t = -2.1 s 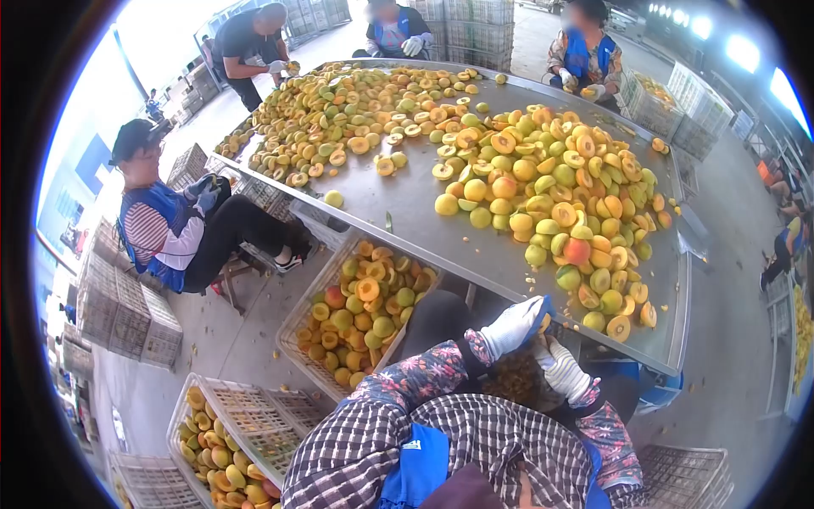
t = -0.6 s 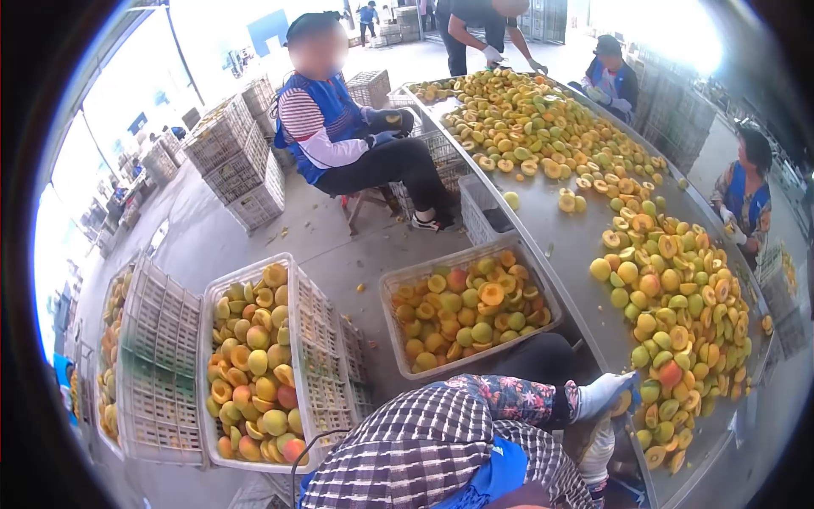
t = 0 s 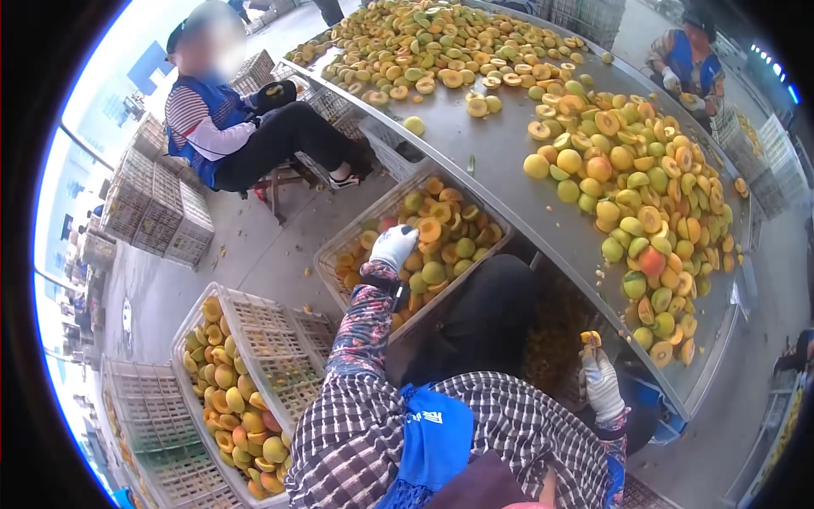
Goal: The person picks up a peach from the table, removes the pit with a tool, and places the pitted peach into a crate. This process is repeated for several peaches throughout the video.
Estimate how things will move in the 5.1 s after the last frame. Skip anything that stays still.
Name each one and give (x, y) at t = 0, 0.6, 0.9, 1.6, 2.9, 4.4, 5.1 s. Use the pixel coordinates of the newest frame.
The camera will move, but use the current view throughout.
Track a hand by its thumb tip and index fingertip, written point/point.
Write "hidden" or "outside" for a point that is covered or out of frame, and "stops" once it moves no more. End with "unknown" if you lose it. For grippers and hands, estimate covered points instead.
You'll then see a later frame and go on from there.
wooden-handled pitting tool: (591, 346) (585, 342) (580, 340) (583, 341) (579, 339) (603, 350) (613, 352)
left hand: (419, 235)/(414, 233) (448, 260)/(448, 232) (411, 285)/(402, 265) (413, 287)/(406, 278) (408, 257)/(403, 246) (496, 194)/(489, 195) (658, 283)/(667, 255)
right hand: (588, 353)/(581, 358) (580, 346)/(578, 354) (576, 345)/(573, 352) (578, 347)/(577, 349) (576, 344)/(573, 357) (593, 358)/(609, 338) (606, 369)/(619, 341)

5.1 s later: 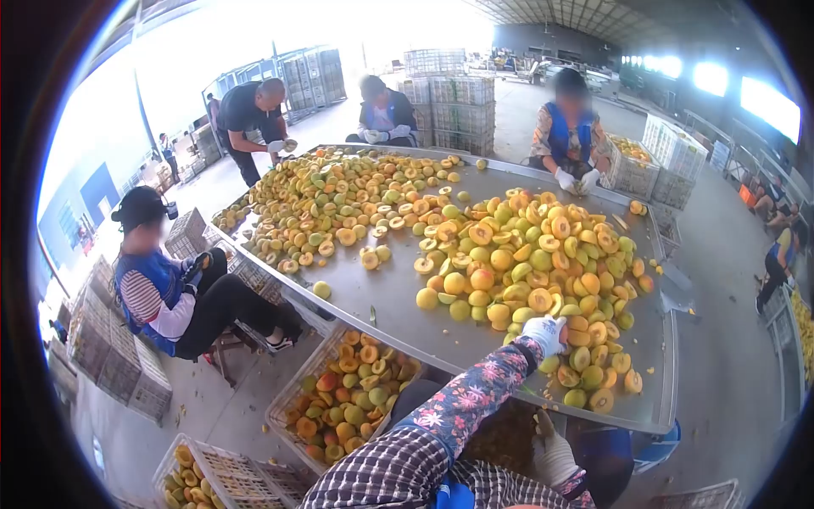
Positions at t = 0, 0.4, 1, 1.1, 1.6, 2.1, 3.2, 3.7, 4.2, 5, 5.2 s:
wooden-handled pitting tool: (539, 425) (541, 422) (532, 426) (533, 425) (532, 427) (509, 438) (512, 457) (529, 436) (530, 440) (538, 441) (544, 428)
red-skinned peach half: (562, 335) (529, 344) (493, 415) (497, 421) (490, 418) (497, 423) (505, 425) (493, 414) (433, 383) hidden hidden
green peach half: (548, 363) (548, 363) (548, 363) (548, 363) (548, 363) (548, 363) (548, 363) (548, 363) (548, 363) (536, 363) (527, 371)
left hand: (563, 349)/(563, 322) (524, 329)/(542, 333) (496, 393)/(514, 397) (499, 402)/(516, 406) (489, 405)/(500, 404) (495, 400)/(508, 408) (505, 388)/(520, 413) (484, 377)/(507, 399) (427, 359)/(443, 363) (537, 373)/(535, 353) (519, 353)/(534, 359)
right hand: (539, 440)/(540, 414) (535, 440)/(547, 410) (522, 436)/(544, 408) (524, 435)/(551, 406) (525, 434)/(538, 418) (504, 446)/(511, 439) (515, 439)/(498, 452) (517, 444)/(524, 435) (520, 451)/(534, 440) (528, 449)/(538, 439) (536, 436)/(543, 430)

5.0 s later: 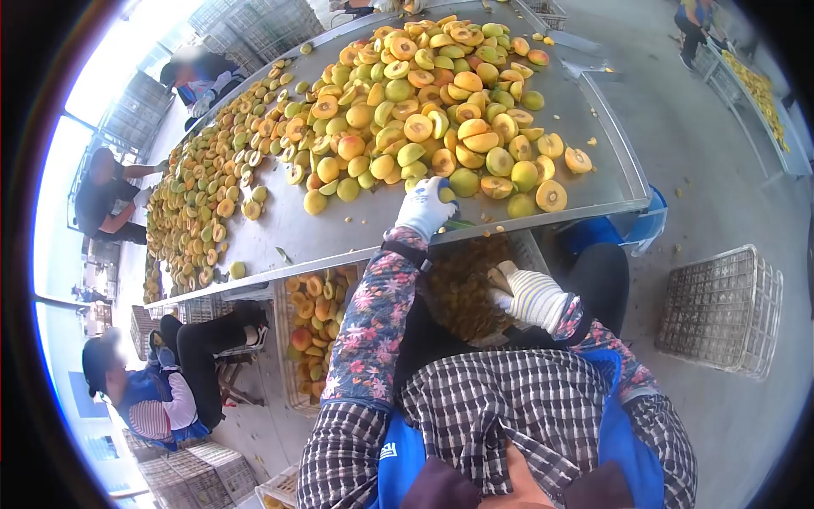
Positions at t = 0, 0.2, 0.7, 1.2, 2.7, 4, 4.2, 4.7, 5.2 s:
wooden-handled pitting tool: (500, 279) (490, 265) (457, 266) (457, 273) (455, 287) (483, 289) (484, 283) (487, 274) (488, 266)
green peach half: (445, 195) (434, 212) (440, 253) (442, 266) (438, 270) hidden hidden hidden hidden
orange peach half: (444, 162) (444, 162) (444, 162) (444, 162) (444, 162) (444, 162) (444, 162) (436, 193) (427, 235)
left hand: (456, 203)/(442, 184) (413, 198)/(438, 193) (413, 235)/(446, 230) (421, 241)/(451, 254) (406, 233)/(452, 259) (289, 288)/(278, 279) (381, 204)/(377, 193) (448, 190)/(433, 170) (405, 223)/(430, 218)
right hand: (492, 295)/(499, 275) (485, 281)/(492, 267) (454, 282)/(460, 263) (463, 278)/(468, 272) (451, 299)/(463, 284) (489, 303)/(493, 291) (490, 294)/(492, 283) (493, 291)/(492, 268) (488, 279)/(489, 251)

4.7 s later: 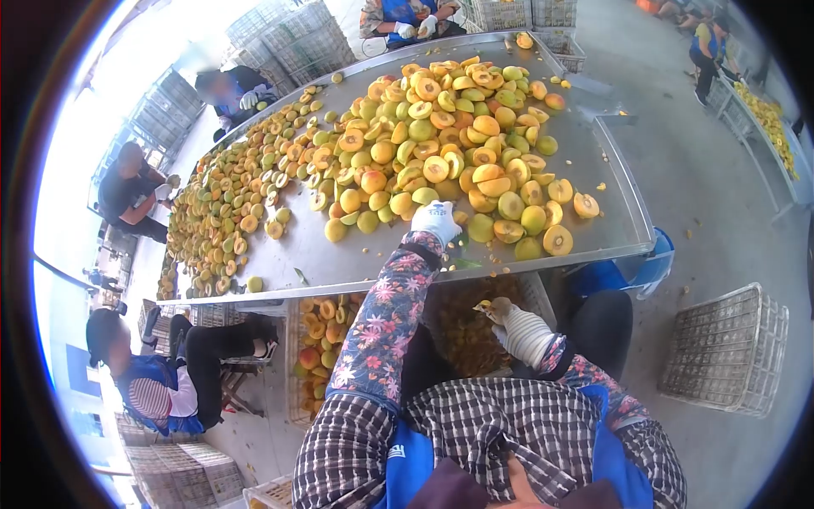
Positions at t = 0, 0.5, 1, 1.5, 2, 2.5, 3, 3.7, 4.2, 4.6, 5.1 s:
wooden-handled pitting tool: (491, 312) (491, 304) (460, 294) (464, 302) (477, 322) (480, 316) (474, 327) (486, 341) (497, 358) (585, 408) (473, 307)
orange peach half: (447, 234) (435, 273) (444, 284) (451, 288) (454, 287) (440, 286) (415, 288) hidden hidden hidden hidden
yellow-green peach half: (428, 213) (428, 213) (428, 213) (428, 213) (428, 213) (428, 213) (428, 213) (428, 213) (428, 213) (428, 236) (417, 267)
left hand: (460, 230)/(448, 210) (417, 259)/(441, 256) (436, 277)/(449, 263) (431, 274)/(458, 273) (455, 284)/(458, 265) (418, 268)/(445, 262) (399, 277)/(411, 265) (359, 267)/(351, 253) (443, 234)/(422, 213) (438, 247)/(416, 226) (399, 258)/(419, 249)
right hand: (495, 327)/(496, 306) (490, 316)/(493, 290) (459, 309)/(468, 297) (468, 320)/(472, 305) (473, 298)/(462, 324) (475, 327)/(483, 316) (476, 340)/(485, 327) (521, 296)/(455, 321) (541, 350)/(454, 374) (616, 374)/(574, 388) (463, 307)/(461, 302)

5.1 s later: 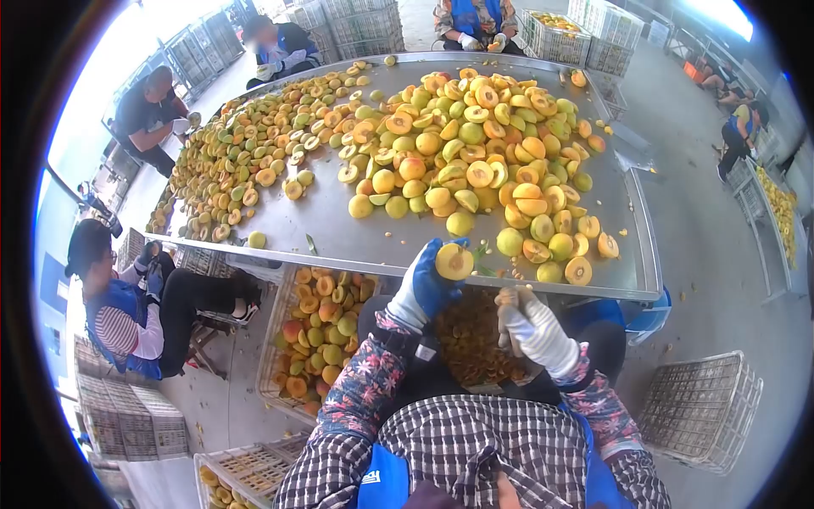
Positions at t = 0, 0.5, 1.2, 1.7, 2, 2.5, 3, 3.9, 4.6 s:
wooden-handled pitting tool: (510, 313) (489, 294) (490, 298) (496, 306) (499, 304) (498, 310) (484, 312) stops
yellow-green peach half: (454, 262) (464, 278) (468, 283) (454, 283) (446, 282) (457, 294) (469, 305) (478, 303) (473, 295)
left hand: (441, 248)/(462, 245) (452, 261)/(468, 260) (444, 259)/(474, 263) (427, 255)/(462, 264) (414, 255)/(455, 261) (434, 261)/(465, 274) (452, 269)/(479, 287) (473, 275)/(489, 288) (462, 269)/(485, 288)
right hand: (502, 310)/(498, 306) (487, 310)/(494, 295) (479, 303)/(490, 298) (489, 313)/(500, 298) (493, 310)/(507, 295) (493, 316)/(503, 308) (480, 323)/(493, 312) (480, 323)/(483, 320) (476, 317)/(476, 316)

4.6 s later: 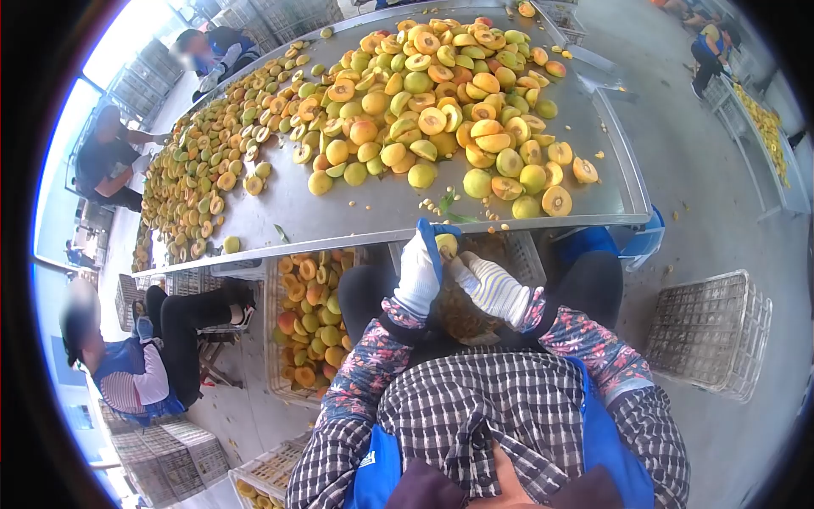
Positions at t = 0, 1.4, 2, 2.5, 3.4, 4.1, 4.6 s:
wooden-handled pitting tool: (458, 267) (470, 283) (489, 282) (493, 280) (470, 251) (469, 270) (467, 274)
yellow-green peach half: (445, 247) (455, 254) (418, 259) hidden hidden hidden hidden
yellow-green peach half: (422, 176) (422, 176) (422, 176) (422, 176) (438, 236) (450, 263) (450, 262)
left hand: (424, 223)/(455, 238) (430, 220)/(467, 246) (424, 248)/(427, 240) (342, 220)/(325, 208) (429, 235)/(444, 217) (440, 236)/(460, 244) (446, 235)/(462, 251)
right hand: (450, 270)/(453, 268) (467, 261)/(463, 292) (487, 284)/(500, 284) (488, 282)/(499, 281) (466, 268)/(473, 246) (470, 285)/(472, 273) (470, 286)/(466, 281)

